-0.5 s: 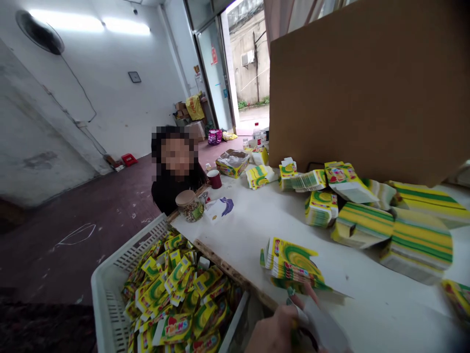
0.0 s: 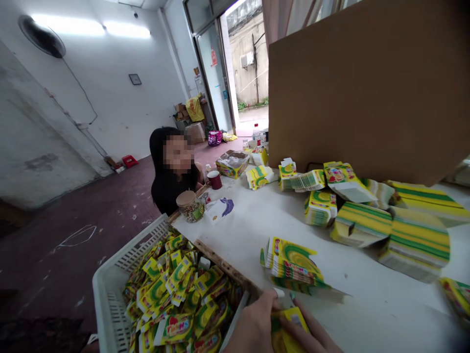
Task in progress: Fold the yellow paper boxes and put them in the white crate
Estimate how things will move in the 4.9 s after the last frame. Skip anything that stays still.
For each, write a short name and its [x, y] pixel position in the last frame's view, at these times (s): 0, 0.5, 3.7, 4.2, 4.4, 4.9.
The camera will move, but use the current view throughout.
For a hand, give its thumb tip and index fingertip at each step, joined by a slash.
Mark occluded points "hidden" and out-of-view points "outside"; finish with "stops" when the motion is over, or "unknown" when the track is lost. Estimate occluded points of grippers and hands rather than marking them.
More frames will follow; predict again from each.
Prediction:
yellow paper box: [289, 329] [252, 304] hidden hidden hidden hidden
yellow paper box: hidden hidden hidden [299, 309] [295, 321] [226, 308]
left hand: outside/[285, 300] [251, 323]/[252, 292] unknown

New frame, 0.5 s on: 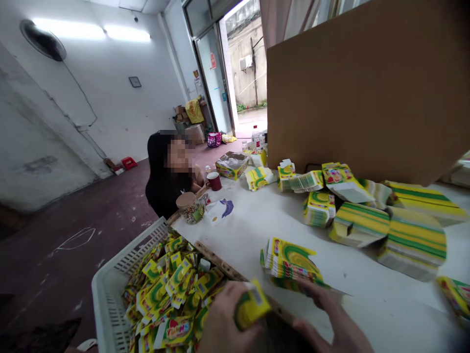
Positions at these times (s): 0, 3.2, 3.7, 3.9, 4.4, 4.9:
yellow paper box: hidden hidden [298, 309] [293, 321] [225, 310] hidden

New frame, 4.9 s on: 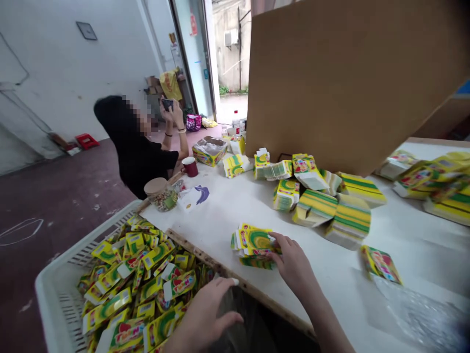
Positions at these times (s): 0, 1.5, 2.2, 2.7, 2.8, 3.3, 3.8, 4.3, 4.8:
yellow paper box: [258, 240] [248, 277] [250, 282] [250, 309] [254, 307] [245, 305] [203, 315] [158, 326] [158, 326]
left hand: [239, 321]/[239, 286] [234, 269]/[239, 263] [258, 326]/[243, 265] [261, 329]/[253, 280] [256, 319]/[248, 279] [252, 339]/[244, 286] [184, 310]/[180, 277] [244, 290]/[241, 254] [249, 294]/[247, 255]
right hand: [272, 251]/[267, 236] [257, 294]/[251, 278] [269, 303]/[274, 264] [253, 308]/[243, 277] [253, 307]/[242, 279] [253, 324]/[242, 309] [270, 245]/[267, 237] [271, 247]/[270, 239] [269, 249]/[272, 249]

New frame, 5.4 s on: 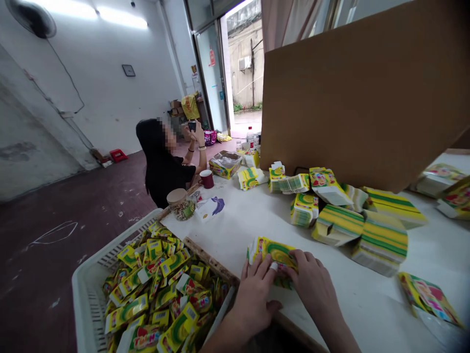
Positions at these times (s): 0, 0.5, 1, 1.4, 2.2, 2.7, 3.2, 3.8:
yellow paper box: [278, 254] [285, 256] [257, 286] [268, 291] [299, 317] [268, 306] [266, 306] hidden
left hand: [281, 310]/[280, 266] [256, 292]/[246, 254] unknown
right hand: [290, 265]/[291, 256] [290, 272]/[301, 264] [268, 317]/[268, 296] [286, 307]/[277, 297] [283, 311]/[269, 283] [271, 323]/[259, 299] [271, 313]/[267, 279] [289, 270]/[281, 262]

